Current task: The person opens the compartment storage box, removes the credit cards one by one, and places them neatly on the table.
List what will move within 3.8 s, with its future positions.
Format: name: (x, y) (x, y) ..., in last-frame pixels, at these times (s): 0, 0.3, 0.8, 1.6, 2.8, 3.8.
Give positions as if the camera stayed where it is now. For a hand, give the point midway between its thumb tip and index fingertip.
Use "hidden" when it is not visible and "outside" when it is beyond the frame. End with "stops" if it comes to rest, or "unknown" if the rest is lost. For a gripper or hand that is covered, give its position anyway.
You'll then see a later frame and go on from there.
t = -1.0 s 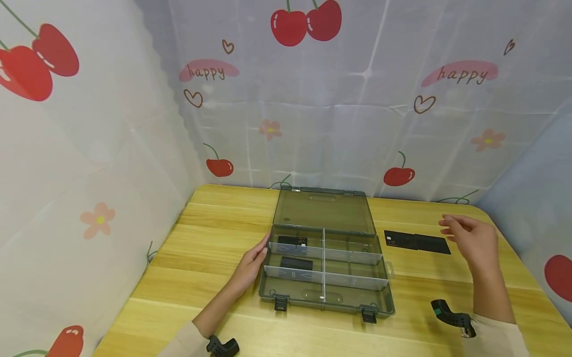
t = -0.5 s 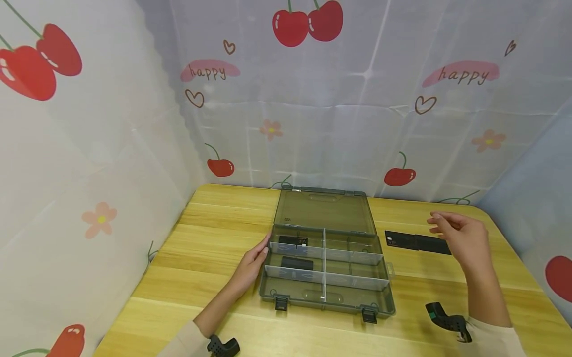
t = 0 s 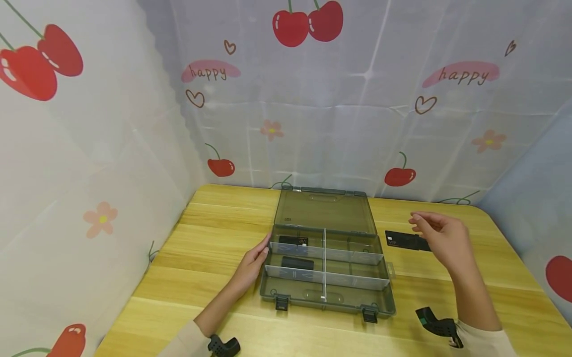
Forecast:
right hand: (415, 214) (400, 218) (376, 226) (342, 239) (318, 241) (313, 245)

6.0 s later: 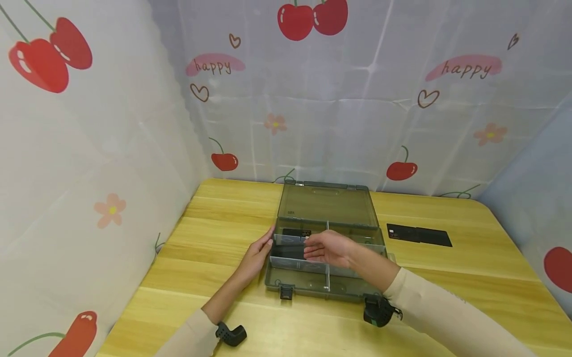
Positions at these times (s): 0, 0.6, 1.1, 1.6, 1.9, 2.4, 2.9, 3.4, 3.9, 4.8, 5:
plain black card: (288, 254) (287, 252) (284, 251) (283, 251) (284, 250) (284, 248) (288, 246) (294, 244) (301, 246) (315, 246) (321, 245)
right hand: (307, 243) (306, 243) (299, 241) (294, 241) (295, 242) (298, 240) (304, 239) (312, 237) (318, 239) (336, 240) (342, 239)

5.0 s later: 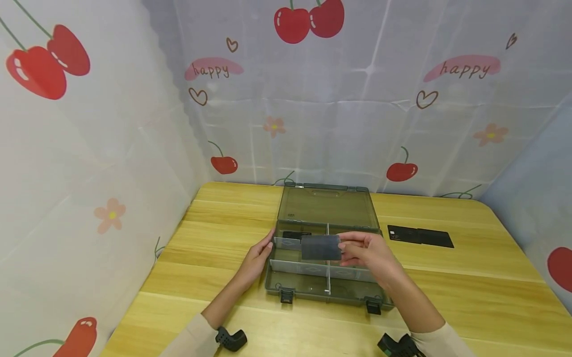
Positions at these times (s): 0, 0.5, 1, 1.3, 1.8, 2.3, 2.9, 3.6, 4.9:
plain black card: (321, 248) (344, 243) (364, 241) (373, 240) (389, 240) (401, 237) (410, 237) (415, 241) (414, 250)
right hand: (342, 242) (364, 238) (384, 235) (392, 236) (411, 236) (423, 235) (432, 236) (435, 242) (429, 249)

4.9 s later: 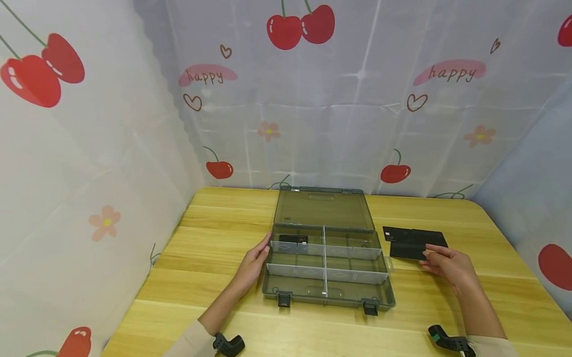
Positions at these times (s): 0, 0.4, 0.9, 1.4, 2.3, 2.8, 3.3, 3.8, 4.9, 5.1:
right hand: (423, 249) (426, 252) (425, 252) (427, 251) (430, 249) (425, 242) (418, 253) (411, 263) stops

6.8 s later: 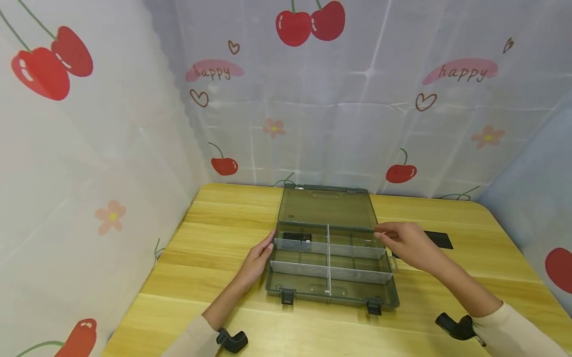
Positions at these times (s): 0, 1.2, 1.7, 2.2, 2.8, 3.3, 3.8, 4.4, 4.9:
right hand: (376, 233) (335, 223) (329, 218) (321, 220) (315, 224) (312, 226) stops

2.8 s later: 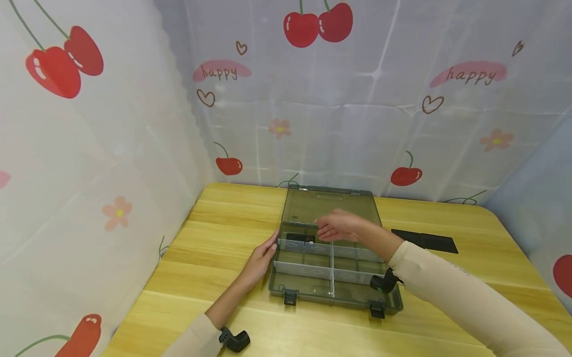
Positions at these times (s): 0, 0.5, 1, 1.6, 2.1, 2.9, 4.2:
right hand: (320, 225) (316, 227) (315, 228) (313, 226) (314, 227) (313, 228) (308, 230)

